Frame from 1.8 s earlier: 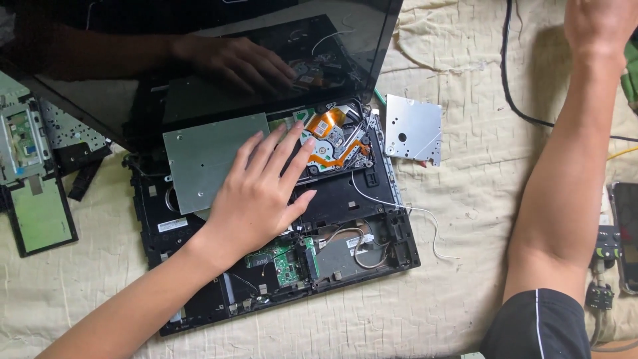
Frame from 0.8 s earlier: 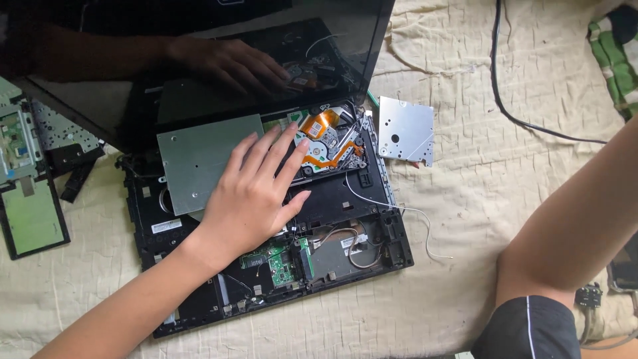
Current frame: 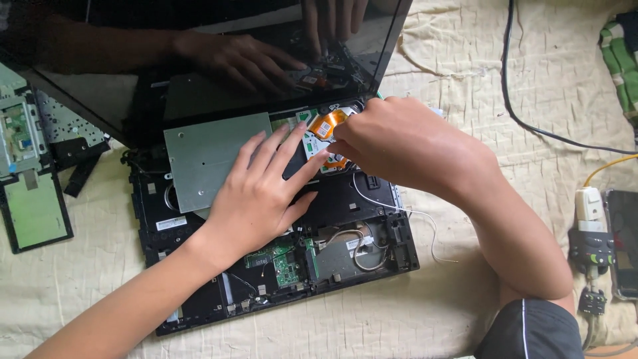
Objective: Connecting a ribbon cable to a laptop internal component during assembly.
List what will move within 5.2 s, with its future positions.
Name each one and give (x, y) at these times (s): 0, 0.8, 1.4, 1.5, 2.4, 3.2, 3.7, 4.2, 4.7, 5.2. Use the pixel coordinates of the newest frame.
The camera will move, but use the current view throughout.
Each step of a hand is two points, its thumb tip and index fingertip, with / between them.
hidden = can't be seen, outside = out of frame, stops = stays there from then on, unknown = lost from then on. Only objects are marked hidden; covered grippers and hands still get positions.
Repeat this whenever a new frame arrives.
small silver screwdriver: hidden (390, 141) (379, 191) (384, 194) (376, 159) (382, 131) (375, 138) (374, 145) hidden hidden
left hand: (316, 190)/(326, 152) (314, 193)/(325, 153) (304, 241)/(319, 196) (308, 245)/(323, 198) (317, 200)/(333, 154) (318, 187)/(329, 144) stops
right hand: (342, 143)/(371, 151) (363, 130)/(363, 113) (358, 182)/(352, 169) (362, 185)/(357, 173) (357, 149)/(365, 109) (379, 136)/(387, 128) (371, 143)/(371, 132) (367, 151)/(378, 148) (374, 156)/(379, 149) (367, 156)/(385, 160)

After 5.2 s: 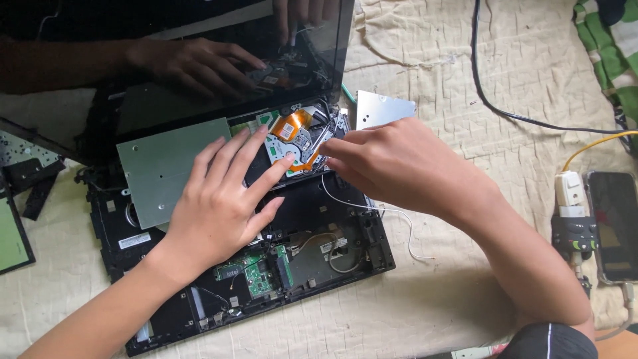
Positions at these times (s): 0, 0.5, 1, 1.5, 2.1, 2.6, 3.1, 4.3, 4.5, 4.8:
right hand: (327, 164)/(347, 166) (326, 175)/(324, 161) (333, 162)/(331, 156) (334, 164)/(336, 157) (335, 165)/(326, 157) (331, 168)/(331, 162) (329, 167)/(332, 159) (329, 167)/(336, 163) stops

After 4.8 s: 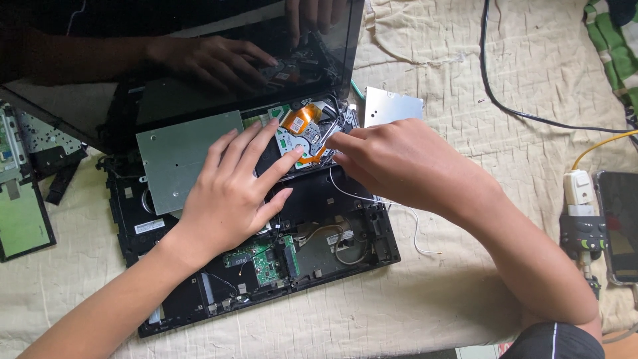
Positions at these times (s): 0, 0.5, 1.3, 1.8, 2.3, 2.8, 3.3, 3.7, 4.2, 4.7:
right hand: (338, 159)/(345, 155) (339, 160)/(347, 157) (337, 158)/(350, 159) (337, 160)/(345, 157) (342, 162)/(341, 156) (352, 164)/(338, 151) (345, 154)/(341, 147) (342, 147)/(311, 126) (336, 153)/(320, 138) (340, 151)/(321, 140)

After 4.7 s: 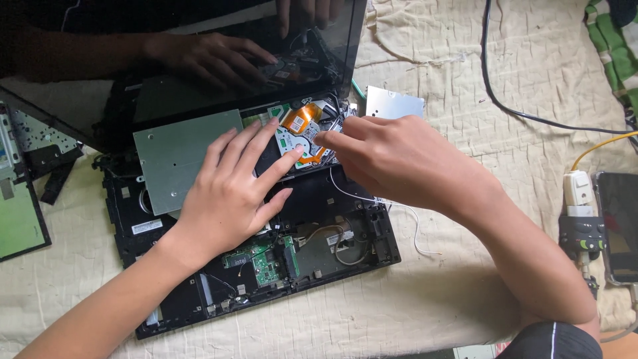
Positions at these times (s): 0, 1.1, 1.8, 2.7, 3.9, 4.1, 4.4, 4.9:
right hand: (342, 150)/(322, 139) (337, 158)/(330, 148) (349, 153)/(319, 140) (332, 160)/(326, 144) (347, 155)/(326, 140) (346, 154)/(326, 140) (350, 151)/(326, 137) (336, 154)/(340, 148)

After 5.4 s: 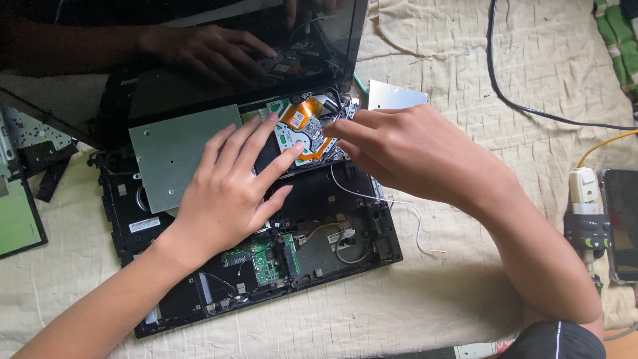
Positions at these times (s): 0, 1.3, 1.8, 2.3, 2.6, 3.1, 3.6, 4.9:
right hand: (350, 145)/(334, 134) (336, 156)/(336, 143) (350, 153)/(326, 136) (346, 155)/(329, 141) (335, 160)/(344, 149) (335, 163)/(333, 139) (338, 161)/(339, 146) (352, 159)/(331, 135)

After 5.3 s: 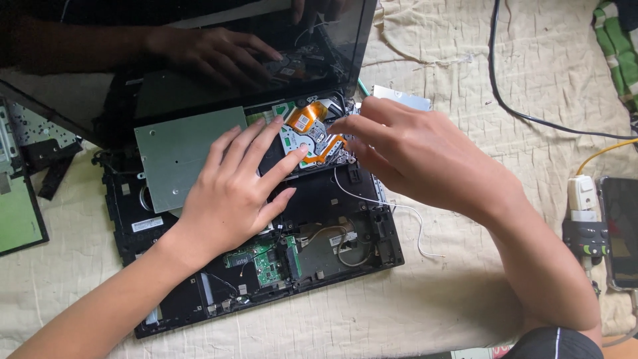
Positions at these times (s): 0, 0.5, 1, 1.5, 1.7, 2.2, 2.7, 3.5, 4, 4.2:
small silver screwdriver: (349, 139) (329, 141) (327, 146) (332, 145) (337, 144) (349, 142) (349, 142) (347, 143) (337, 132) (344, 134)
right hand: (357, 148)/(335, 133) (343, 150)/(328, 135) (339, 155)/(323, 134) (336, 157)/(321, 131) (346, 157)/(318, 136) (353, 145)/(331, 130) (354, 146)/(325, 126) (353, 147)/(328, 126) (336, 144)/(337, 126) (347, 139)/(328, 120)

